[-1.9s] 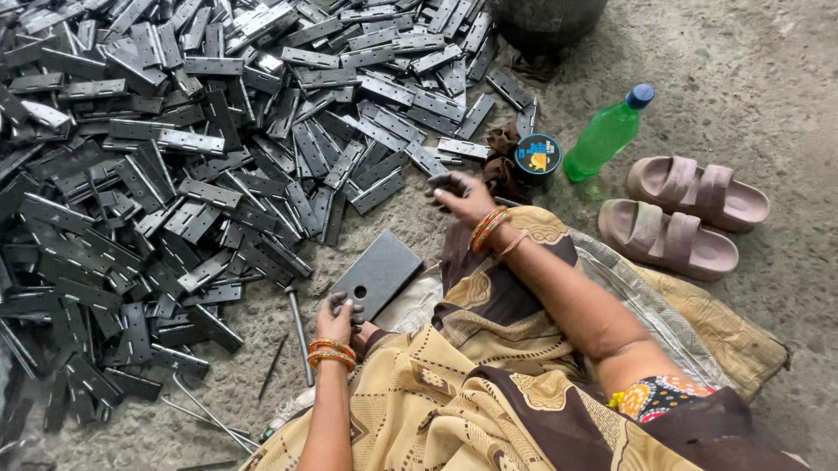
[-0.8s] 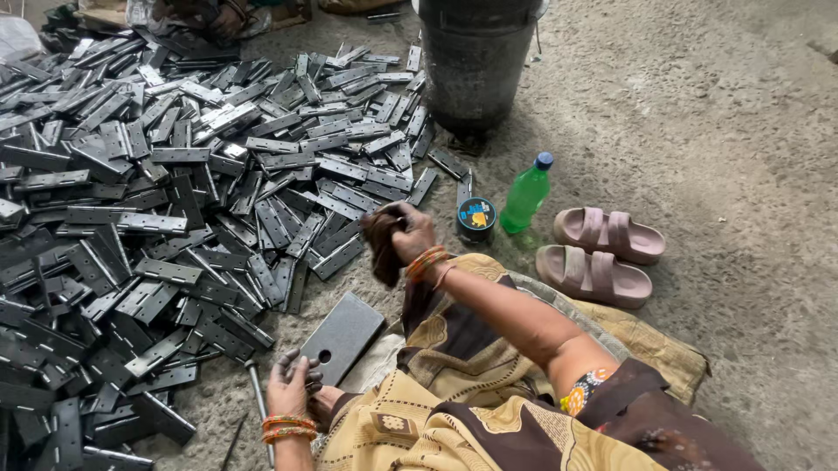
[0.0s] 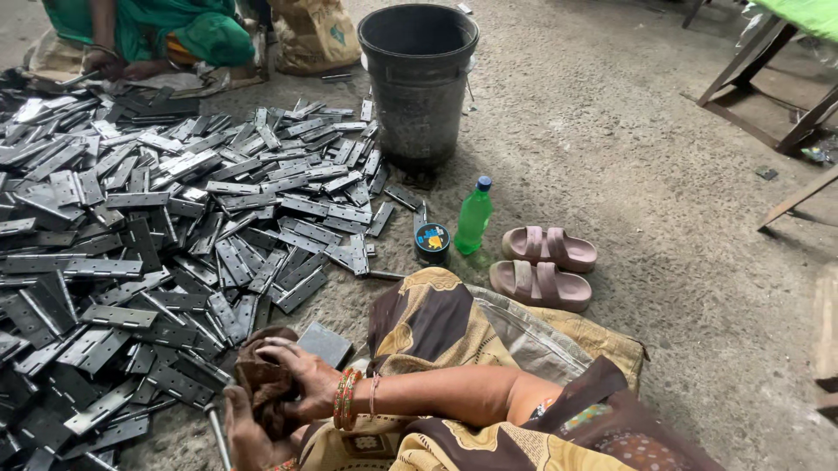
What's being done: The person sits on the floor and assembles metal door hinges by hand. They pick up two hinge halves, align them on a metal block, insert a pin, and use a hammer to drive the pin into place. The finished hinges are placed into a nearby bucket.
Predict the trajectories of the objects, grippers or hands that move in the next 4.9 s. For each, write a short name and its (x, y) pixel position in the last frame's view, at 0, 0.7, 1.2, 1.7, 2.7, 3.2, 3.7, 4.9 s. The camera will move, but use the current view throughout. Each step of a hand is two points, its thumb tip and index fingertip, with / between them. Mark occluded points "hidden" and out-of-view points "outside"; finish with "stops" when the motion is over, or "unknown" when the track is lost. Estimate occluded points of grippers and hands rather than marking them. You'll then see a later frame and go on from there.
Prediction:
brown cloth rag: (266, 377) (234, 392) (275, 384) (306, 377) (333, 362) (327, 366) (349, 448) (265, 436)
left hand: (225, 388)/(250, 363) (187, 402)/(202, 368) (245, 395)/(232, 355) (309, 377)/(294, 344) (319, 360)/(303, 338) (342, 362)/(327, 343) (383, 406)/(371, 386) (265, 402)/(278, 380)
right hand: (273, 413)/(258, 353) (284, 421)/(258, 396) (293, 405)/(281, 345) (317, 355)/(308, 363) (353, 359)/(340, 348) (356, 349)/(337, 338) (349, 405)/(336, 397) (245, 443)/(226, 441)

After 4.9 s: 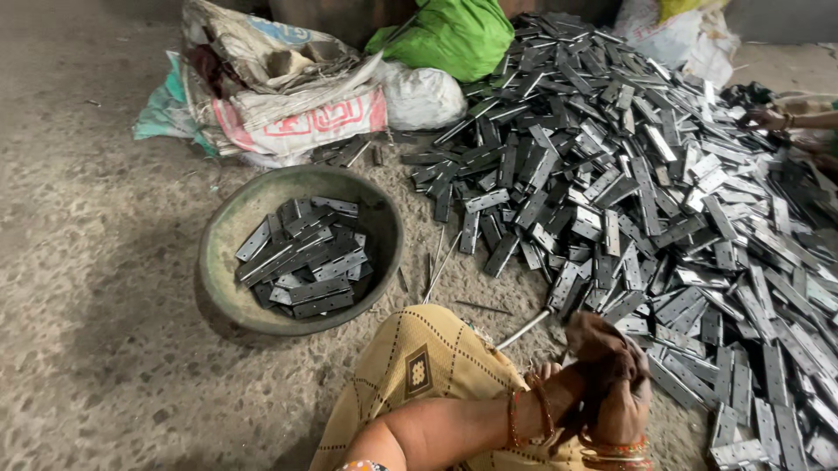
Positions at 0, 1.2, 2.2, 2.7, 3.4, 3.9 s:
brown cloth rag: (598, 362) (574, 334) (599, 348) (623, 350) (657, 374) (641, 367)
left hand: (607, 352)/(623, 361) (588, 308)/(582, 310) (590, 326)/(592, 321) (620, 339)/(619, 340) (656, 431)/(663, 380) (620, 347)/(601, 333)
right hand: (625, 358)/(618, 339) (599, 342)/(571, 316) (647, 367)/(607, 328) (604, 375)/(620, 351) (661, 381)/(678, 360) (663, 379)/(651, 351)

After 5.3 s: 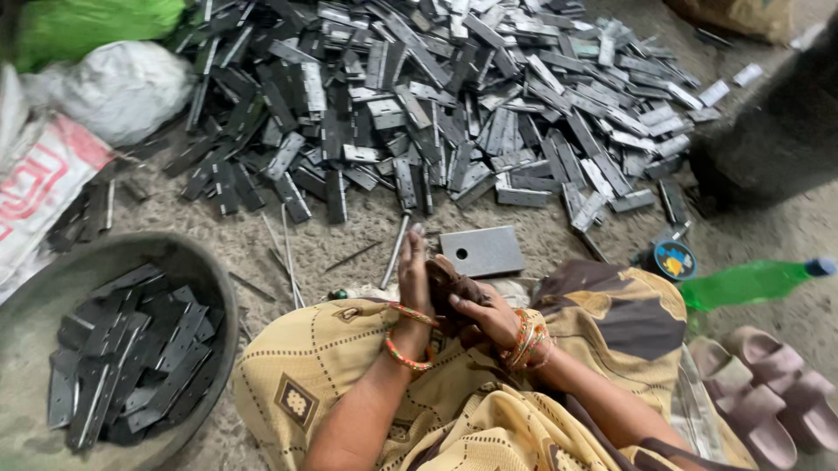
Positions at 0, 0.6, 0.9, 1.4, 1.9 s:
brown cloth rag: (452, 293) (657, 193) (700, 227) (663, 249) (671, 254)
left hand: (410, 233)/(418, 224) (421, 226)/(433, 227) (433, 241)/(444, 243) (435, 244)/(444, 247) (487, 260)/(483, 255)
right hand: (454, 300)/(442, 287) (649, 205)/(669, 187) (695, 224)/(719, 223) (658, 246)/(691, 241) (710, 207)/(757, 182)

